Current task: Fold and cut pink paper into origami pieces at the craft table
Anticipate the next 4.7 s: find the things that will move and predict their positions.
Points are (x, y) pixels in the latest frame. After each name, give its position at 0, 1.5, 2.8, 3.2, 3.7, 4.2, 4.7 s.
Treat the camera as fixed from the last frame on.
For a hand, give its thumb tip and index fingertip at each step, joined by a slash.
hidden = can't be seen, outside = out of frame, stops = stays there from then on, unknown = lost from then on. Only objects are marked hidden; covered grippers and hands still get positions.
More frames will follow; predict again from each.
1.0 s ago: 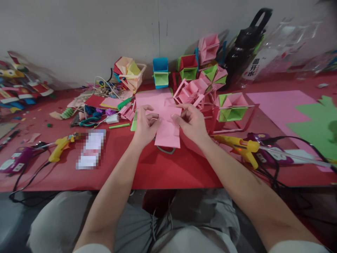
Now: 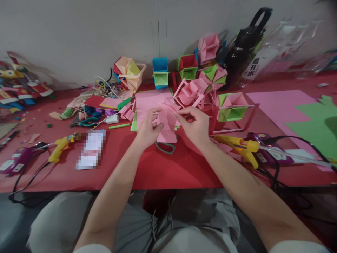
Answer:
left hand: (162, 126)/(162, 112) (163, 121)/(154, 128) (163, 120)/(166, 121) (163, 115)/(164, 113) (160, 113)/(160, 110) (161, 114)/(161, 110) (158, 111)/(160, 112)
right hand: (176, 113)/(177, 116) (171, 118)/(172, 120) (168, 122)/(170, 127) (164, 128)/(162, 125) (174, 112)/(175, 118) (171, 117)/(172, 119) (170, 119)/(170, 120)

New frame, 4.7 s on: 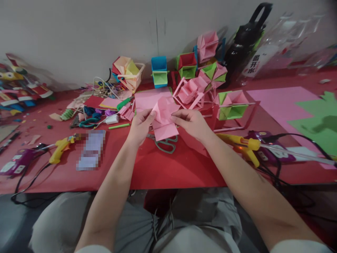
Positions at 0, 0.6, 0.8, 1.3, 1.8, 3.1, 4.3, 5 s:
creased pink paper square: (164, 119) (165, 125) (164, 124) (163, 125) (164, 125) (165, 126) (166, 131) (165, 130)
left hand: (157, 111)/(159, 112) (156, 118)/(164, 113) (162, 122)/(161, 109) (156, 114)/(161, 115) (152, 113)/(153, 115) (164, 122)/(164, 126) (164, 127)/(163, 125) (162, 125)/(162, 124)
right hand: (169, 118)/(170, 120) (171, 123)/(167, 124) (173, 122)/(169, 122) (170, 128)/(167, 128) (172, 125)/(169, 125) (168, 125)/(163, 126) (168, 129)/(170, 129) (167, 128)/(164, 125)

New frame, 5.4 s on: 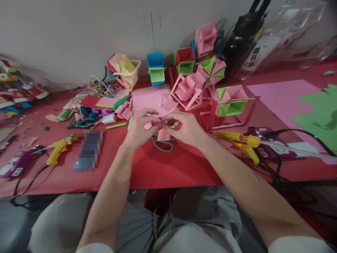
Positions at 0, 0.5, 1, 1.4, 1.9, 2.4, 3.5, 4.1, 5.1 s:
creased pink paper square: (163, 128) (161, 128) (162, 123) (162, 119) (164, 119) (165, 119) (166, 120) (170, 117) (168, 118)
left hand: (159, 124)/(161, 123) (159, 124)/(158, 123) (156, 119)/(158, 119) (156, 119)/(159, 119) (160, 121)/(159, 119) (161, 122)/(160, 119) (163, 123)/(161, 122) (165, 125)/(160, 107) (154, 111)/(153, 120)
right hand: (167, 126)/(162, 124) (165, 126)/(159, 124) (163, 126)/(160, 114) (167, 121)/(161, 116) (165, 119)/(163, 118) (162, 121)/(162, 117) (164, 120)/(164, 119) (172, 109)/(173, 107) (172, 107)/(174, 108)

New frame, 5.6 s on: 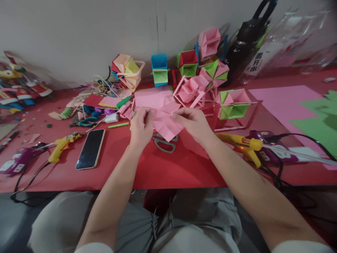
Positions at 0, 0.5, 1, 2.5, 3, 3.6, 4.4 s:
left hand: (153, 111)/(155, 116) (152, 109)/(153, 114) (146, 103)/(152, 112) (151, 111)/(151, 116) (153, 112)/(154, 118) (159, 116)/(161, 113) (157, 115)/(156, 117)
right hand: (170, 116)/(172, 118) (169, 117)/(171, 119) (175, 112)/(177, 114) (169, 120)/(171, 109) (170, 120)/(174, 114) (172, 124)/(170, 118) (173, 117)/(171, 117)

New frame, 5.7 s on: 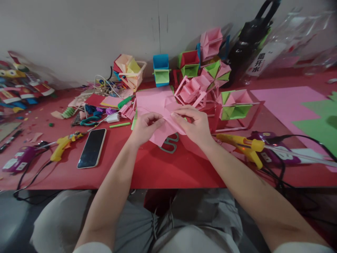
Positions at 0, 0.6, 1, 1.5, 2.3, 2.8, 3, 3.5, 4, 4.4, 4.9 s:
left hand: (165, 120)/(163, 122) (167, 123)/(166, 126) (168, 120)/(168, 121) (169, 121)/(166, 120) (160, 120)/(165, 123) (162, 123)/(168, 123) (163, 123)/(169, 125) (165, 122)/(171, 122) (166, 122)/(170, 119) (158, 118)/(162, 117) (163, 118)/(165, 117)
right hand: (173, 115)/(171, 116) (172, 116)/(172, 117) (170, 118)/(169, 117) (169, 120)/(167, 119) (168, 124)/(165, 122) (167, 127)/(168, 128) (169, 126)/(169, 128) (168, 125)/(172, 126) (175, 114)/(174, 123) (171, 118)/(171, 117) (168, 121)/(167, 120)

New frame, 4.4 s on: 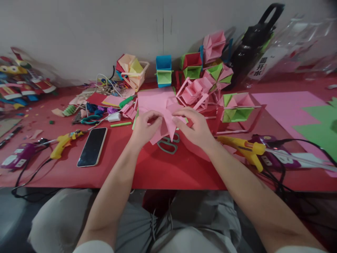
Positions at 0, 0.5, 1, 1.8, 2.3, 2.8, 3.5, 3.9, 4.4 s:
creased pink paper square: (165, 124) (166, 126) (168, 127) (170, 130) (167, 122) (171, 121) (172, 124) (171, 122) (168, 122)
left hand: (160, 119)/(163, 118) (165, 118)/(166, 118) (170, 121)/(169, 119) (162, 118)/(160, 123) (156, 108)/(152, 117) (165, 117)/(158, 127) (164, 119)/(157, 129) (161, 121)/(165, 121) (158, 116)/(163, 117)
right hand: (174, 119)/(173, 118) (170, 122)/(169, 121) (170, 121)/(169, 124) (170, 120)/(173, 122) (172, 117)/(173, 114) (173, 119)/(176, 111) unknown

